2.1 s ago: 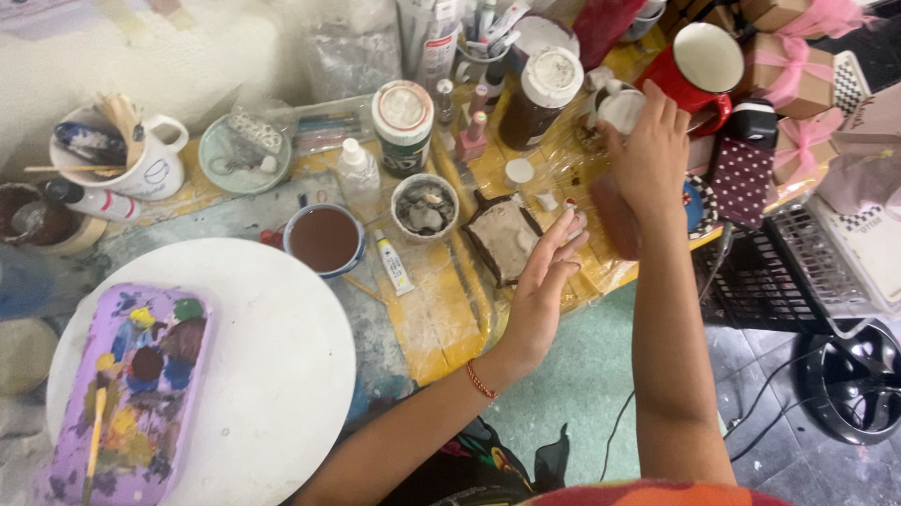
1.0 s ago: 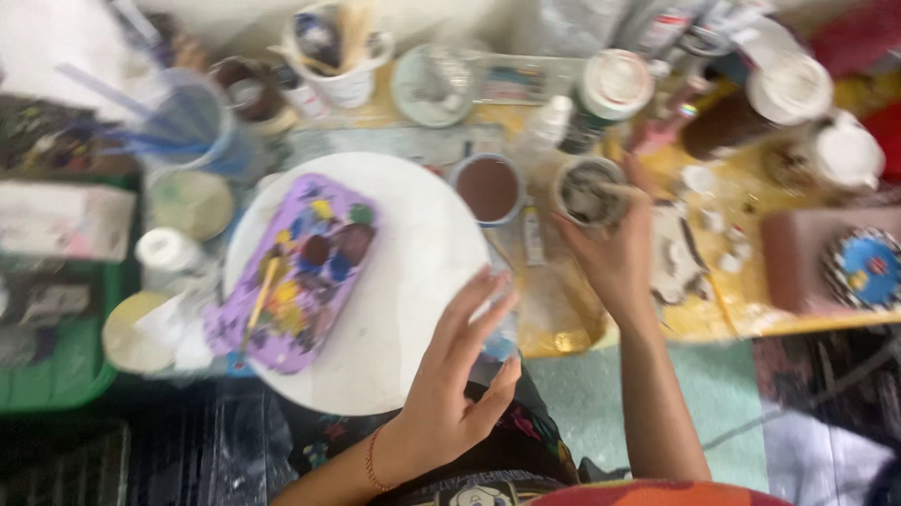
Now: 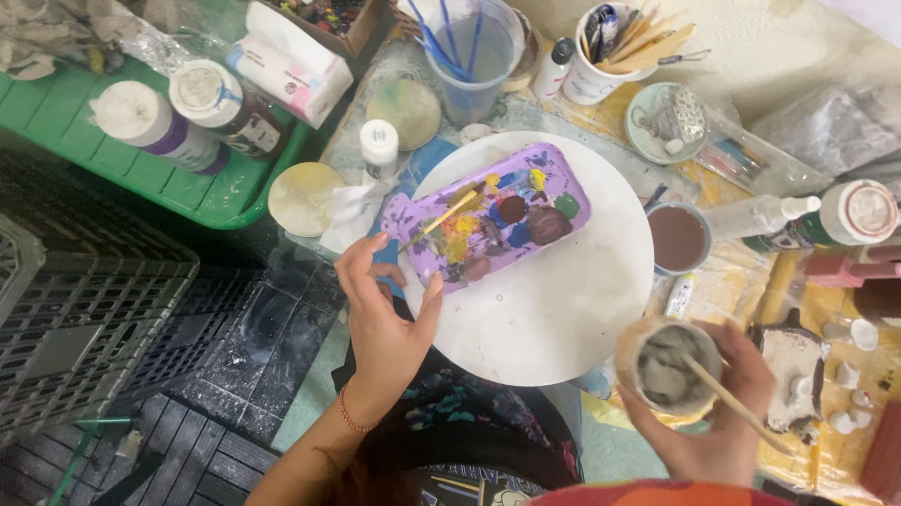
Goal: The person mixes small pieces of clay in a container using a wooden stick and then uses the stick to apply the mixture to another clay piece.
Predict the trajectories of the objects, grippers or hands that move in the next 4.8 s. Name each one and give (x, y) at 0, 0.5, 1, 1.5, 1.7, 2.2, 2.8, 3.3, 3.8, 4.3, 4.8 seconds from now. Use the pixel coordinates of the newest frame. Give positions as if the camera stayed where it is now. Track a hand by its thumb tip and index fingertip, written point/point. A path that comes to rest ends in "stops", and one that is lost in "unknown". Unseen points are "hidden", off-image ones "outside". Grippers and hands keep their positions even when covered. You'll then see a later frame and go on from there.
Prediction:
small cup of gray clay pieces: (672, 370) (557, 333) (502, 370) (311, 291) (270, 248) (269, 248) (434, 276) (619, 344) (648, 353) stops
flat wooden stick: (732, 401) (604, 351) (555, 379) (374, 254) (319, 206) (315, 205) (475, 274) (628, 337) (640, 359) (651, 338) (659, 349)
purple paint palette tray: (490, 215) (484, 247) (434, 247) (220, 173) (184, 142) (202, 138) (277, 126) stops
left hand: (440, 281)/(381, 233) (413, 289)/(342, 228) (342, 298)/(267, 242) (140, 254)/(9, 228) (113, 218)/outside (103, 194)/(33, 176) (470, 316)/(414, 205) (617, 389)/(606, 292) (636, 408)/(634, 308) stops
right hand: (623, 394)/(728, 332) (533, 365)/(599, 287) (486, 395)/(542, 310) (332, 331)/(336, 211) (289, 286)/(291, 175) (290, 284)/(288, 173) (432, 319)/(470, 201) (725, 388)/(690, 414) (725, 414)/(705, 429) (764, 340)/(726, 379) (734, 430)/(702, 444)

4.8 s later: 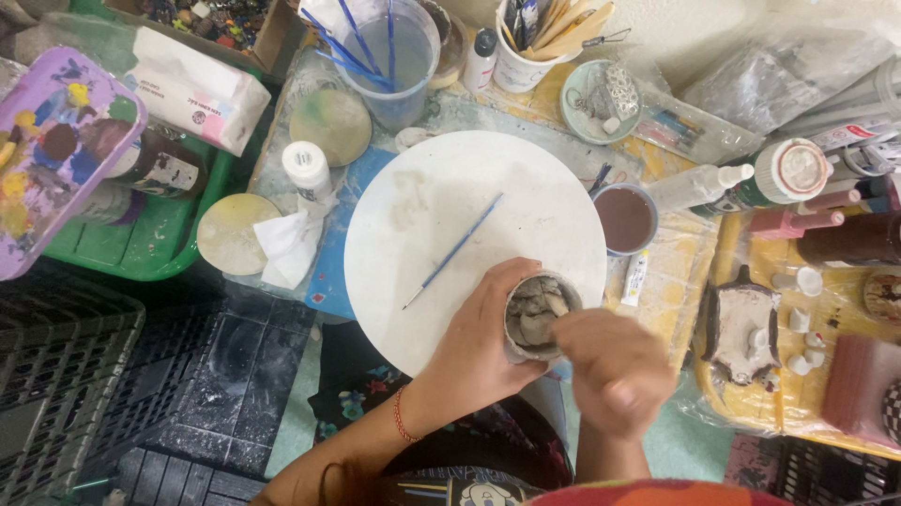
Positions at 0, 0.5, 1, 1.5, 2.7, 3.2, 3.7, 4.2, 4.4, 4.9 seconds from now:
small cup of gray clay pieces: (541, 316) (536, 310) (537, 308) (531, 305) (534, 320) (529, 318) (527, 312) stops
flat wooden stick: (558, 306) (558, 314) (560, 303) (547, 300) (557, 341) (558, 341) (549, 330) (536, 322) (544, 320) (531, 327)
left hand: (552, 362)/(533, 266) (555, 352)/(522, 260) (555, 351)/(522, 256) (555, 345)/(517, 256) (558, 368)/(533, 271) (555, 360)/(525, 268) (553, 354)/(521, 263) (550, 356)/(519, 266) stops
right hand: (629, 381)/(615, 392) (711, 374)/(672, 396) (716, 352)/(666, 372) (668, 332)/(629, 360) (696, 455)/(657, 438) (718, 450)/(643, 433) (702, 402)/(639, 405) (670, 359)/(634, 376) (710, 351)/(648, 369) (656, 411)/(622, 411)

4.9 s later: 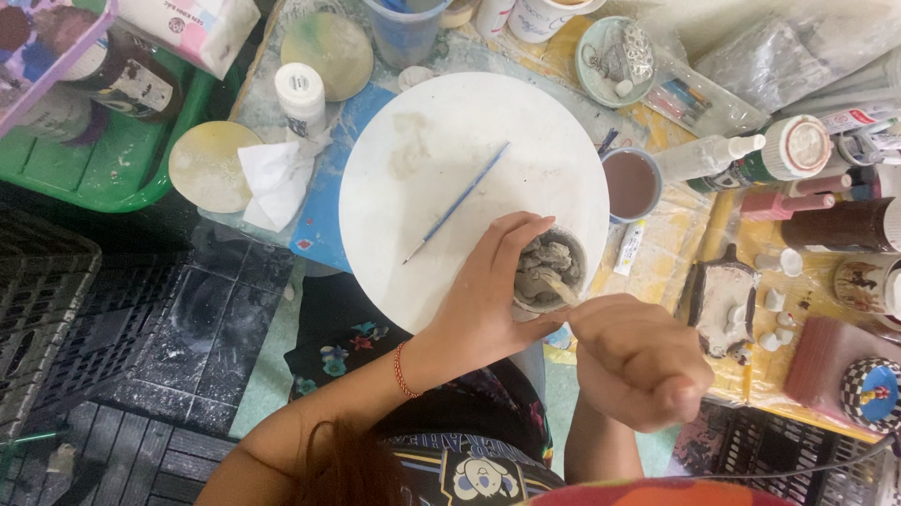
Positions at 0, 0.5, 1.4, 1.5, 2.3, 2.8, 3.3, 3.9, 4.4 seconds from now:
flat wooden stick: (562, 290) (566, 288) (574, 299) (570, 297) (557, 284) (577, 288) (579, 290) (611, 299) (599, 303)
left hand: (570, 318)/(549, 220) (569, 315)/(547, 219) (573, 323)/(550, 224) (573, 322)/(549, 223) (563, 316)/(543, 219) (567, 315)/(543, 218) (570, 316)/(546, 220) (547, 315)/(532, 272) (543, 280)/(530, 259)
right hand: (700, 383)/(647, 381) (737, 379)/(663, 368) (754, 425)/(674, 398) (728, 409)/(654, 397) (696, 373)/(639, 371) (762, 364)/(688, 352) (749, 408)/(674, 369) (835, 426)/(735, 389) (798, 423)/(711, 392)

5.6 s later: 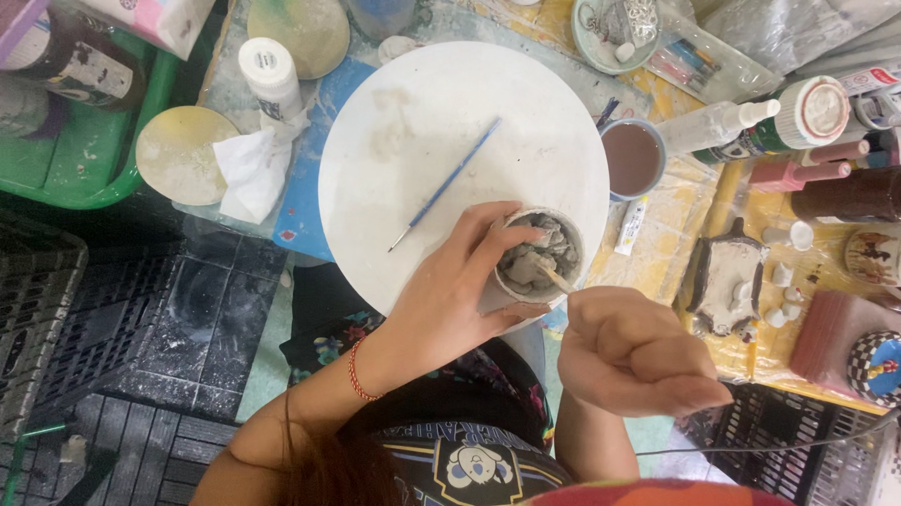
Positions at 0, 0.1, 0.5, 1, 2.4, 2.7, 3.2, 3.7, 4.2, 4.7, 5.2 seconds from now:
flat wooden stick: (555, 277) (556, 277) (560, 275) (555, 268) (535, 286) (526, 284) (531, 272) (555, 281) (548, 289) (548, 281) (573, 288)
left hand: (541, 314)/(534, 233) (542, 314)/(534, 233) (542, 311)/(526, 221) (543, 307)/(524, 221) (543, 311)/(516, 202) (538, 312)/(518, 201) (543, 313)/(519, 206) (551, 314)/(521, 207) (548, 317)/(522, 209) stops
right hand: (735, 396)/(647, 366) (734, 387)/(644, 363) (743, 391)/(673, 355) (753, 340)/(659, 335) (677, 413)/(630, 385) (640, 412)/(609, 384) (718, 333)/(631, 339) (743, 421)/(652, 386) (719, 398)/(642, 360) (727, 364)/(645, 351) (778, 354)/(692, 347)

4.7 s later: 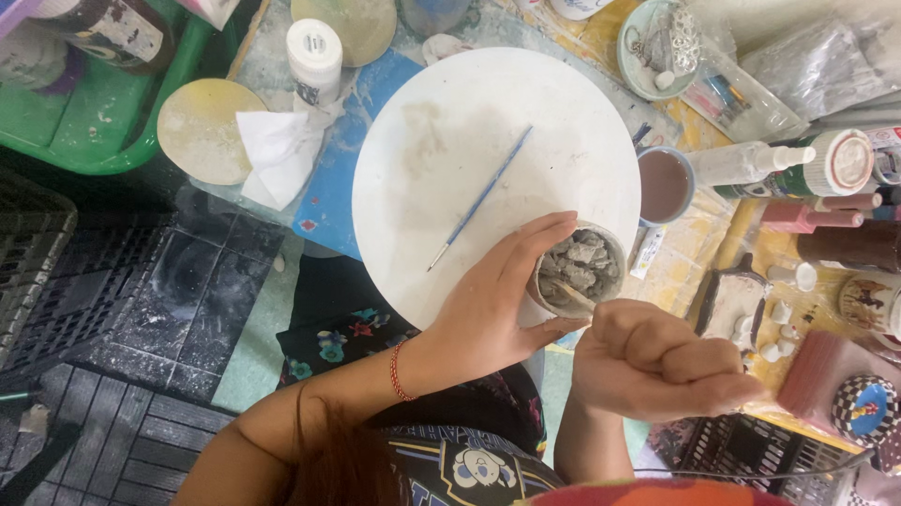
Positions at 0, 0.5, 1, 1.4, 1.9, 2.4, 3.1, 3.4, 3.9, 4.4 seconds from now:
flat wooden stick: (576, 297) (594, 306) (574, 292) (558, 283) (573, 299) (578, 305) (567, 293) (606, 322) (600, 299) (588, 283)
left hand: (577, 328)/(569, 222) (573, 330)/(563, 227) (569, 333)/(572, 227) (570, 326)/(567, 221) (583, 331)/(582, 232) (580, 331)/(580, 235) (580, 326)/(574, 228) (592, 325)/(569, 227) (582, 322)/(564, 229) (588, 309)/(562, 229)
right hand: (752, 398)/(667, 376) (794, 392)/(708, 377) (794, 308)/(701, 337) (759, 304)/(675, 323) (750, 385)/(679, 374) (784, 381)/(708, 377) (735, 357)/(658, 371) (563, 413)/(607, 431) (598, 432)/(612, 420) (747, 381)/(664, 364)

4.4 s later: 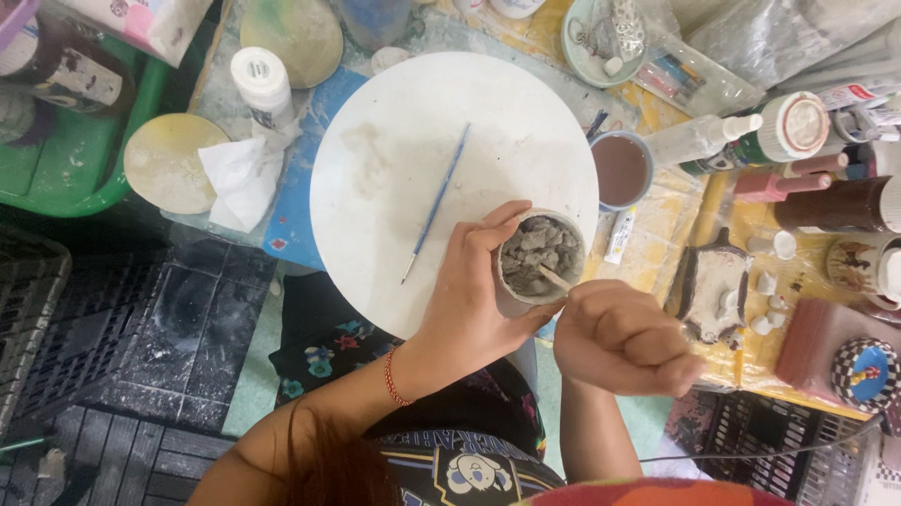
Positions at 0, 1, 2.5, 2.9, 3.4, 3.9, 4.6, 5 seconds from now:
small cup of gray clay pieces: (541, 257) (537, 268) (544, 269) (542, 271) (542, 268) (541, 267) (541, 269) (543, 276)
flat wooden stick: (556, 280) (577, 283) (564, 295) (588, 303) (556, 298) stops
left hand: (557, 304)/(515, 230) (557, 315)/(524, 216) (560, 319)/(528, 216) (558, 317)/(530, 219) (560, 324)/(532, 216) (561, 316)/(529, 212) (560, 316)/(527, 215) (562, 320)/(529, 225)
right hand: (713, 361)/(637, 352) (712, 441)/(636, 395) (658, 430)/(630, 411) (775, 413)/(695, 396) (646, 426)/(631, 405) (673, 425)/(644, 404) (657, 418)/(631, 393) (664, 409)/(636, 387)

